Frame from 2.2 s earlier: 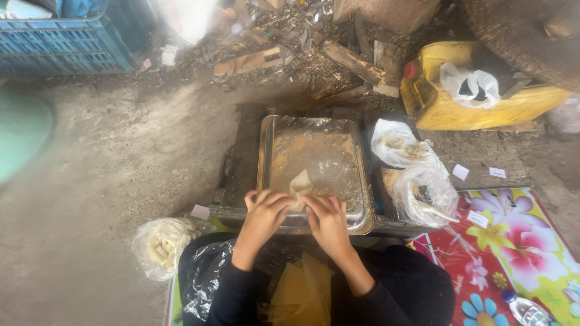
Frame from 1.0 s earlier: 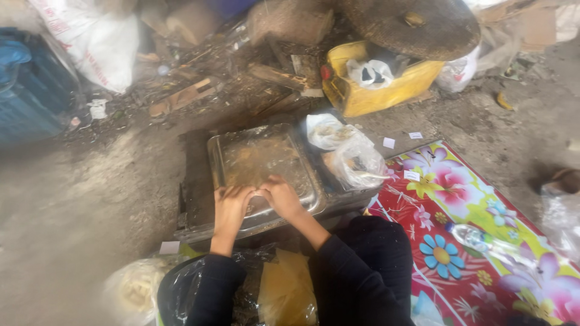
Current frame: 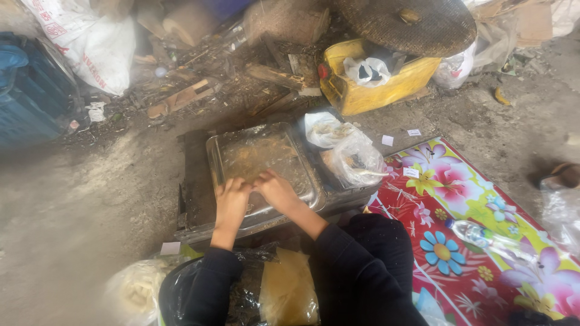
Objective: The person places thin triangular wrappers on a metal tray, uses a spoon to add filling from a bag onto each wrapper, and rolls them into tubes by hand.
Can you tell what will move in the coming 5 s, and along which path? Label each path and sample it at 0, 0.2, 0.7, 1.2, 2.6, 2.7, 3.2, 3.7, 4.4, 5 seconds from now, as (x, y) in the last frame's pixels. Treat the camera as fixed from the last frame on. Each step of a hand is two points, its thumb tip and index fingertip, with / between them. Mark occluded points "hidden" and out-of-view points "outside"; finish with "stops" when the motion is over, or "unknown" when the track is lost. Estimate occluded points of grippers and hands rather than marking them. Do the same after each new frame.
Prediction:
rolled filled wrapper: hidden hidden hidden hidden hidden hidden hidden hidden (260, 186) (263, 209)
left hand: (245, 195)/(249, 189) (243, 196)/(248, 187) (251, 192)/(247, 186) (250, 189)/(249, 185) (252, 190)/(250, 177) (252, 189)/(250, 176) (253, 189)/(250, 175) (251, 186)/(246, 169) (255, 199)/(254, 192) (260, 220)/(267, 213)
right hand: (258, 190)/(257, 190) (262, 189)/(256, 187) (264, 187)/(256, 184) (260, 184)/(258, 183) (262, 178)/(254, 175) (261, 178)/(255, 176) (263, 176)/(255, 172) (256, 170)/(254, 171) (300, 202)/(289, 185) (291, 212)/(280, 216)

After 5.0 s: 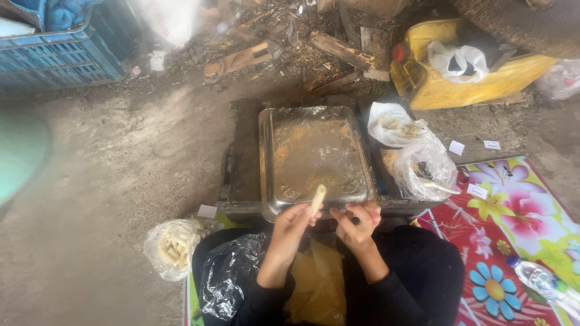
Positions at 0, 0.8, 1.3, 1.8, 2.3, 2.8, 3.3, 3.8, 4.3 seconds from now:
thin triangular wrapper: hidden hidden hidden (312, 233) (310, 168) (307, 131) stops
left hand: (312, 210)/(320, 204) (209, 229)/(207, 226) (320, 259)/(319, 261) (311, 238)/(314, 223) (302, 227)/(303, 210) (327, 260)/(330, 249) (290, 223)/(295, 218) (282, 215)/(289, 210) (312, 229)/(319, 220)
right hand: (345, 208)/(333, 210) (365, 198)/(356, 190) (361, 197)/(355, 189) (333, 233)/(325, 211) (314, 160)/(310, 142) (317, 125)/(320, 109) (304, 311)/(304, 284) (320, 283)/(311, 270) (336, 253)/(328, 246)

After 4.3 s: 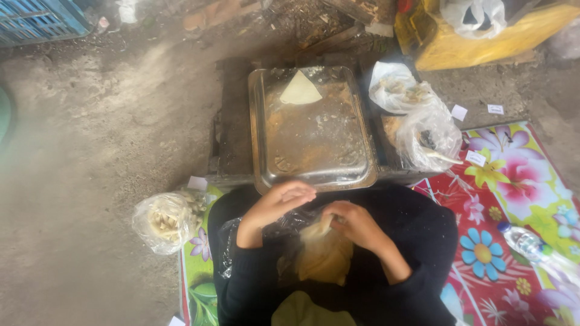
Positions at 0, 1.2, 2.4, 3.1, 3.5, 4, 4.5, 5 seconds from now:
clear plastic bag of wrappers: (290, 249) (290, 249) (290, 249) (290, 249) (288, 238) (297, 237) (313, 228) (317, 230)
thin triangular wrapper: (317, 228) (297, 99) stops
thin triangular wrapper: hidden (273, 139) (300, 121) stops
left hand: (306, 200)/(313, 191) (259, 130)/(259, 123) (252, 128)/(248, 116) (241, 150)/(238, 136) (229, 218)/(224, 218) (257, 261)/(270, 256) (320, 224)/(322, 224) (331, 231)/(336, 220)
right hand: (330, 224)/(322, 217) (306, 97)/(311, 77) (305, 112)/(309, 113) (323, 162)/(317, 154) (329, 233)/(326, 222) (341, 209)/(343, 206) (348, 210)/(349, 207) (349, 206)/(350, 203)

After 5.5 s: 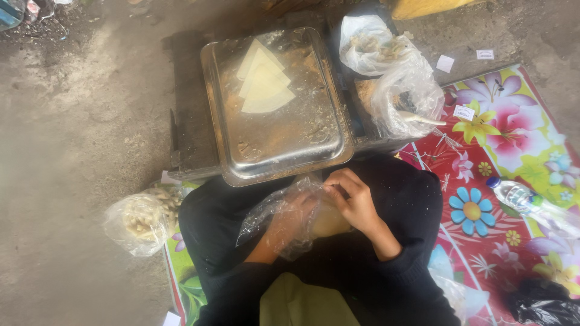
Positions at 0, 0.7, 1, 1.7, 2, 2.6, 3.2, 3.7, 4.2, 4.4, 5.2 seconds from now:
clear plastic bag of wrappers: (297, 215) (296, 216) (278, 226) (290, 216) stops
thin triangular wrapper: hidden hidden (236, 247) (217, 146) (211, 125) (203, 74) (211, 69) (206, 53) stops
thin triangular wrapper: hidden hidden hidden hidden hidden (247, 147) (247, 147) (247, 147) (236, 142) (240, 145) (256, 117)
left hand: (311, 213)/(320, 200) (309, 211)/(313, 204) (220, 245)/(220, 237) (241, 120)/(244, 120) (244, 119)/(245, 119) (239, 100)/(243, 90) (243, 86)/(241, 66) (229, 121)/(230, 118) (227, 118)/(226, 109) (226, 120)/(226, 119) (246, 113)/(249, 107)
right hand: (326, 187)/(326, 184) (327, 187)/(328, 184) (320, 202)/(318, 198) (281, 143)/(274, 133) (259, 124)/(256, 117) (267, 117)/(265, 108) (272, 106)/(277, 102) (270, 96)/(273, 77) (243, 137)/(239, 114) (244, 137)/(244, 122) (273, 124)/(276, 120)

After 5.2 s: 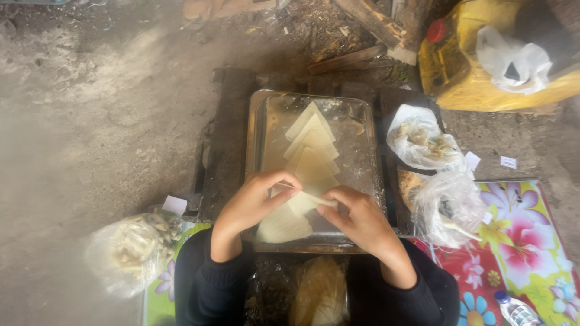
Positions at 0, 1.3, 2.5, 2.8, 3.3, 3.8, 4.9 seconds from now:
thin triangular wrapper: (306, 201) (313, 202) (318, 186) stops
thin triangular wrapper: (283, 226) (283, 226) (276, 200) (271, 198) (279, 201) (306, 208) (315, 219)
left hand: (297, 195)/(301, 188) (299, 171)/(306, 162) (270, 191)/(268, 183) (263, 176)/(261, 172) (275, 189)/(277, 166) (312, 203)/(314, 179) (316, 196)/(323, 181)
right hand: (321, 209)/(323, 204) (332, 208)/(342, 211) (311, 212)/(311, 196) (313, 212)/(314, 199) (310, 208)/(316, 175) (323, 201)/(324, 194) (359, 216)/(364, 199)

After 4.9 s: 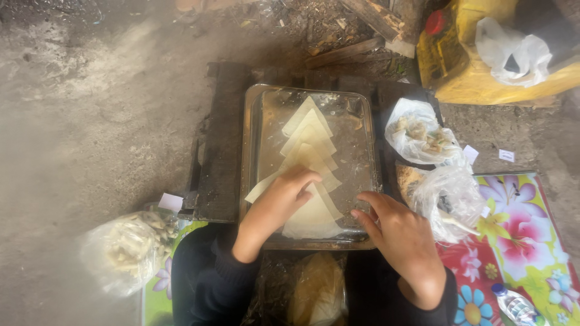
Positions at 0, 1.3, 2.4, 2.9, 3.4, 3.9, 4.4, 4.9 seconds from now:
thin triangular wrapper: (260, 190) (282, 194) (316, 211) (271, 192) (279, 189) stops
left hand: (314, 193)/(321, 178) (267, 186)/(270, 174) (309, 213)/(322, 191) (261, 178)/(266, 168) (283, 166)/(286, 151) (279, 157)/(281, 145) (274, 158)/(277, 145) (274, 156)/(277, 145)
right hand: (357, 213)/(363, 196) (447, 203)/(459, 191) (330, 213)/(331, 203) (415, 163)/(416, 157) (441, 127)/(430, 117) (401, 127)/(403, 117) (415, 123)/(418, 119) (421, 115)/(430, 107)

